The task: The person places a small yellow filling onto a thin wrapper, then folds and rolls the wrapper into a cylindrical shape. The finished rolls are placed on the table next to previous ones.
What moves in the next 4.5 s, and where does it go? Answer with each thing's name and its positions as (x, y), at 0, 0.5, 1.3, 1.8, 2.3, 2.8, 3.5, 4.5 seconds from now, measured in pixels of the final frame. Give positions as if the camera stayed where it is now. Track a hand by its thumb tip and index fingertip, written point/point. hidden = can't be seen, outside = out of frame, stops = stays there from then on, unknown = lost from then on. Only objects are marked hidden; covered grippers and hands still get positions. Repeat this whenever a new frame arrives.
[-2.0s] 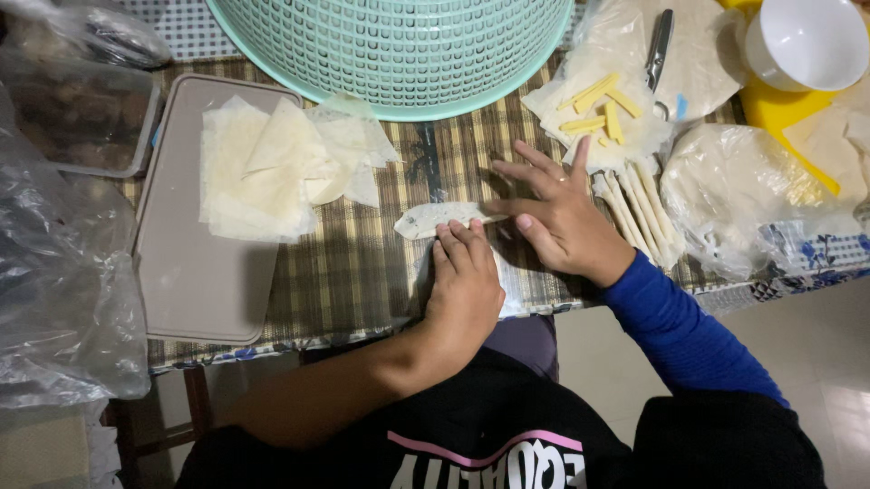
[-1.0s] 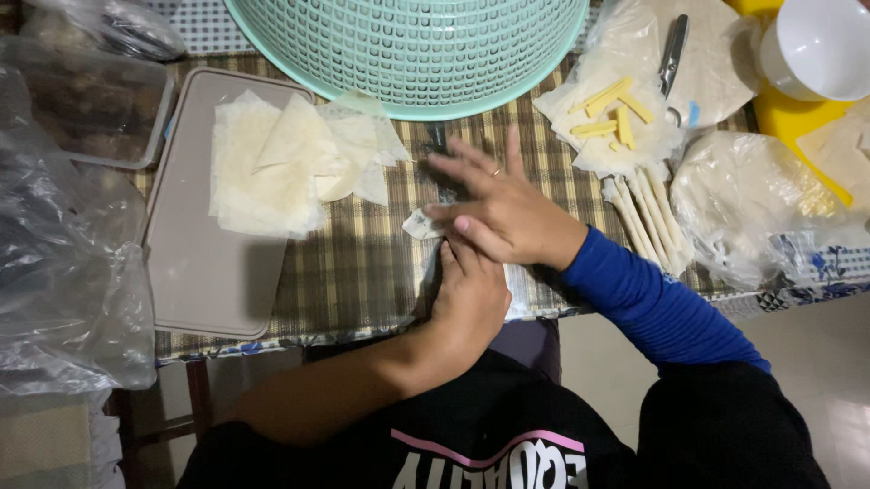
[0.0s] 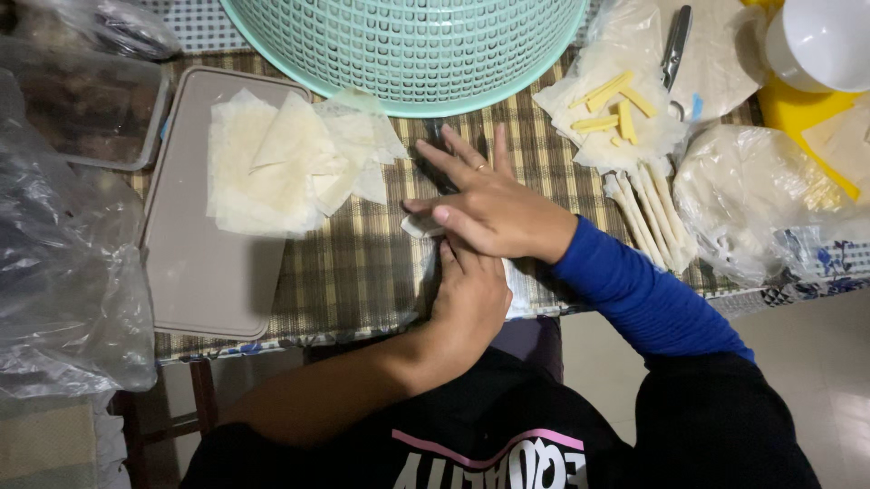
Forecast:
thin wrapper rolled around filling: (421, 225) (455, 220) stops
left hand: (503, 284)/(477, 241) (502, 279)/(482, 222) (501, 280)/(483, 223) (501, 278)/(483, 223) (499, 283)/(479, 231) (493, 292)/(474, 236) (489, 288)/(469, 229) (487, 271)/(463, 209)
right hand: (440, 210)/(417, 213) (529, 227)/(510, 216) (530, 236)/(506, 201) (524, 252)/(508, 226) (510, 259)/(497, 233) (496, 267)/(483, 231) (494, 264)/(480, 223) (484, 247)/(477, 199)

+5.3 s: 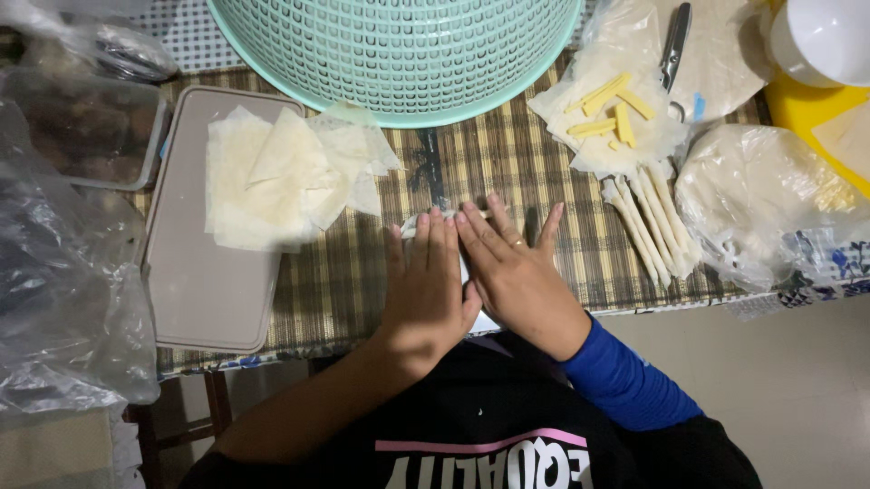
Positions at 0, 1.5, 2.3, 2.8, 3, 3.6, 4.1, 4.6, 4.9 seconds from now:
thin wrapper rolled around filling: (446, 217) (451, 211) (439, 201) (444, 203) (443, 200) (437, 204) (453, 165) (561, 199) (592, 233)
left hand: (475, 285)/(446, 224) (466, 270)/(441, 209) (457, 258)/(422, 196) (472, 270)/(448, 207) (470, 262)/(447, 202) (443, 241)/(429, 251) (449, 243)/(436, 239) (427, 214)/(436, 202) (435, 201)/(445, 187)
right hand: (473, 269)/(462, 216) (467, 259)/(459, 205) (459, 235)/(455, 184) (474, 247)/(463, 198) (473, 236)/(461, 193) (453, 211)/(457, 194) (478, 186)/(478, 179) (570, 214)/(556, 204) (602, 252)/(591, 238)

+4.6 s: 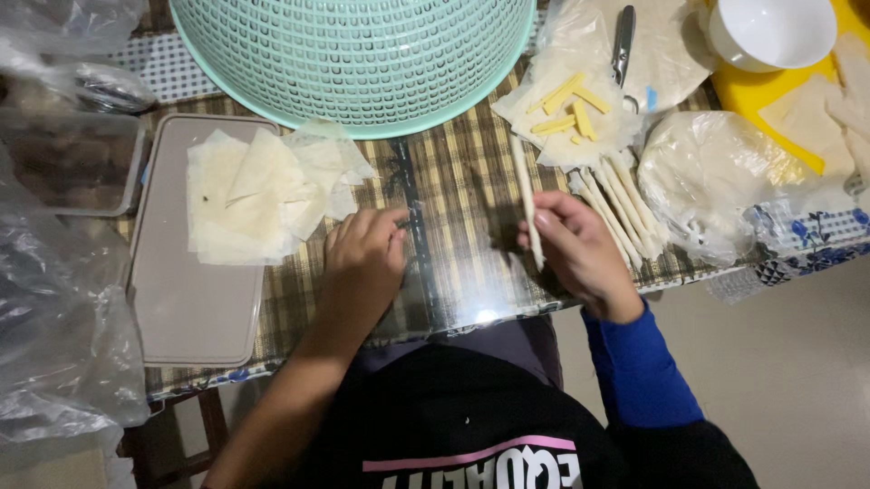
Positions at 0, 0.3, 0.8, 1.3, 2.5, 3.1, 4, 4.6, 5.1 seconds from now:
thin wrapper rolled around filling: (527, 201) (565, 232) (568, 241) (582, 243) (652, 252) (629, 197) (630, 211) stops
fan-shaped thin wrapper: (268, 171) (268, 171) (268, 171) (268, 171) (268, 171) (268, 171) (268, 171) (268, 171) (228, 183)
left hand: (398, 226)/(405, 214) (405, 212)/(415, 199) (395, 238)/(409, 203) (392, 229)/(407, 198) (401, 216)/(389, 210) (409, 155)/(405, 126) (424, 204)/(410, 165) (323, 200)/(318, 187) (209, 217)/(190, 178)
right hand: (536, 215)/(523, 206) (572, 249)/(561, 237) (571, 260)/(562, 247) (584, 263)/(573, 249) (655, 255)/(645, 244) (617, 212)/(626, 206) (661, 246)/(676, 231) (565, 257)/(572, 231) (506, 281)/(503, 254)

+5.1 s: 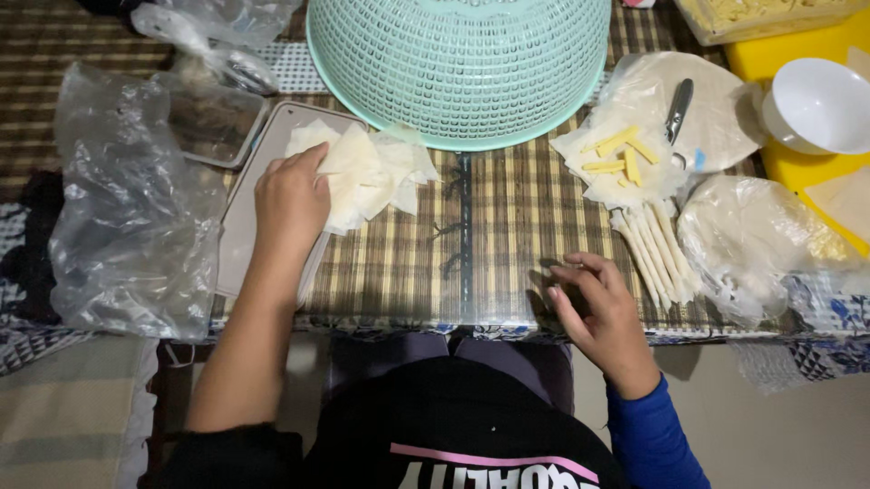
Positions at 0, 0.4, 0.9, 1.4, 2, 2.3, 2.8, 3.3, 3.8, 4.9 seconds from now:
fan-shaped thin wrapper: (349, 158) (378, 175) (506, 275) (503, 266) (507, 250) (509, 245) (499, 237) stops
yellow cheese stick: (633, 166) (633, 166) (633, 166) (633, 166) (633, 166) (633, 166) (639, 176) (644, 184) (599, 200) (494, 250)
yellow cheese stick: (628, 167) (628, 167) (628, 167) (628, 167) (628, 167) (628, 167) (634, 176) (640, 184) (593, 199) (484, 245)
left hand: (324, 181)/(323, 147) (363, 175)/(369, 172) (476, 255)/(488, 243) (478, 257)/(471, 256) (471, 250)/(462, 249) (471, 249)/(464, 224) (479, 236)/(478, 196) (477, 243)/(479, 202) (485, 247)/(484, 223) (479, 240)/(479, 218)
right hand: (555, 293)/(558, 268) (545, 304)/(544, 282) (525, 259)/(516, 257) (517, 300)/(517, 294) (543, 248)/(546, 236) (545, 246)/(552, 231) (649, 209)/(651, 182) (654, 180)/(658, 168) (619, 193)/(617, 189) (503, 240)/(501, 216)

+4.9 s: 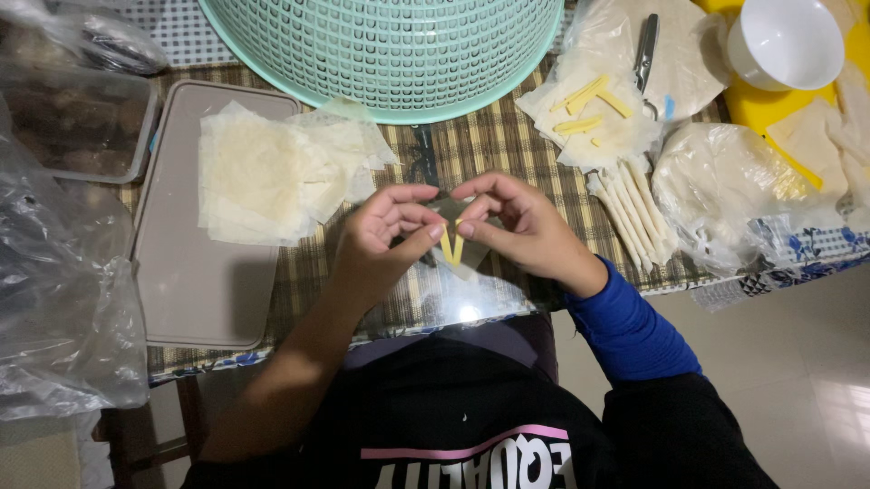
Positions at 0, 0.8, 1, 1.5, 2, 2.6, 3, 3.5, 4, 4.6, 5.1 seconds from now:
yellow cheese stick: (458, 244) (459, 249) (448, 259) (461, 256) (464, 255) (464, 255) (456, 259) (451, 258) (450, 258) (470, 256) hidden
yellow cheese stick: (446, 243) (438, 230) (438, 230) (445, 234) (469, 228) (594, 151) stops
left hand: (436, 229)/(430, 200) (426, 218)/(414, 184) (424, 216)/(413, 183) (429, 224)/(419, 190) (443, 239)/(433, 204) (445, 250)/(442, 233) (438, 251)/(441, 249) (439, 252)/(441, 246) (437, 252)/(441, 246) (454, 281)/(459, 261) (456, 281)/(457, 258)
right hand: (465, 227)/(457, 196) (474, 242)/(475, 236) (467, 249)/(470, 242) (486, 245)/(489, 233) (478, 240)/(479, 220) (520, 221)/(515, 205) (469, 267)/(463, 249) (463, 265)/(466, 252) (462, 264)/(460, 250) (476, 291)/(473, 268) (472, 271)/(472, 255)

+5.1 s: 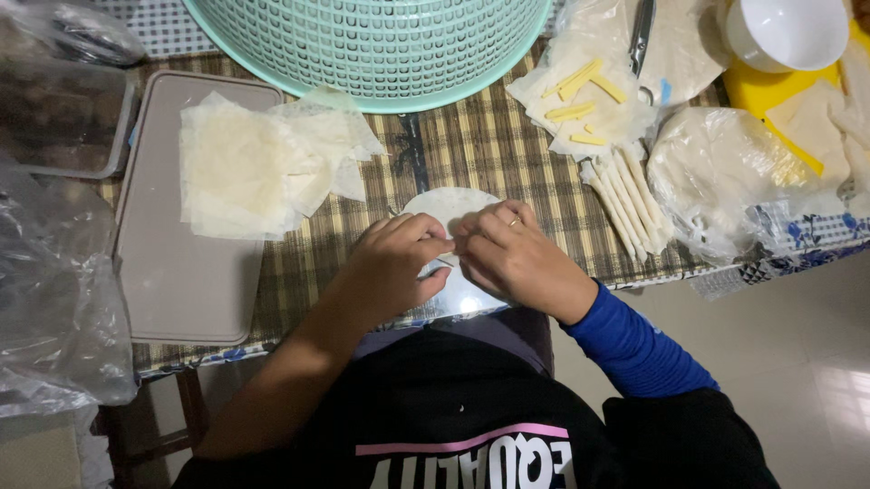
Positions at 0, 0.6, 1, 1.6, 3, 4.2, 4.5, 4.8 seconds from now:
left hand: (448, 274)/(449, 250) (447, 254)/(443, 247) (448, 253)/(451, 243) (445, 246)/(450, 223) (436, 251)/(439, 250) (449, 253)/(439, 248) stops
right hand: (463, 263)/(463, 247) (462, 262)/(462, 240) (462, 256)/(465, 243) (458, 245)/(462, 238) (468, 254)/(458, 249) (455, 256)/(460, 241) stops

